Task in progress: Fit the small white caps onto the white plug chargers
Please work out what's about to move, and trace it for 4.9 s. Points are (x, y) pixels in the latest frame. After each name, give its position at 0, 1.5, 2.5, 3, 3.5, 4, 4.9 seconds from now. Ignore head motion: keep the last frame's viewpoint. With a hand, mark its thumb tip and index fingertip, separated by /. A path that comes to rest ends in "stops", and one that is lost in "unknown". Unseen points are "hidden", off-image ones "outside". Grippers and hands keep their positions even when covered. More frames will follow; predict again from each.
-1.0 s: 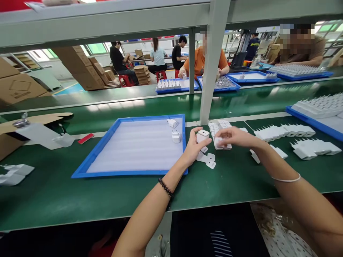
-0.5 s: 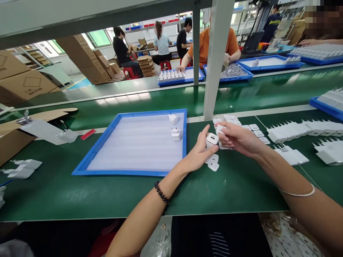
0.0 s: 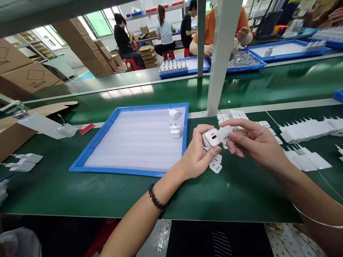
white plug charger: (211, 138) (214, 143) (215, 145) (215, 145) (214, 146) (213, 145) (211, 143)
small white cap: (225, 133) (221, 142) (220, 142) (221, 143) (218, 144) (218, 143) (215, 141)
left hand: (221, 149)/(215, 132) (224, 155)/(223, 135) (224, 155)/(223, 137) (224, 156)/(225, 137) (224, 158)/(222, 139) (221, 157)/(220, 138) (220, 152)/(217, 138)
right hand: (228, 133)/(220, 128) (224, 145)/(215, 132) (221, 144)/(218, 132) (220, 144)/(223, 135) (221, 144)/(232, 142) (219, 147)/(233, 144) (216, 147)/(231, 145)

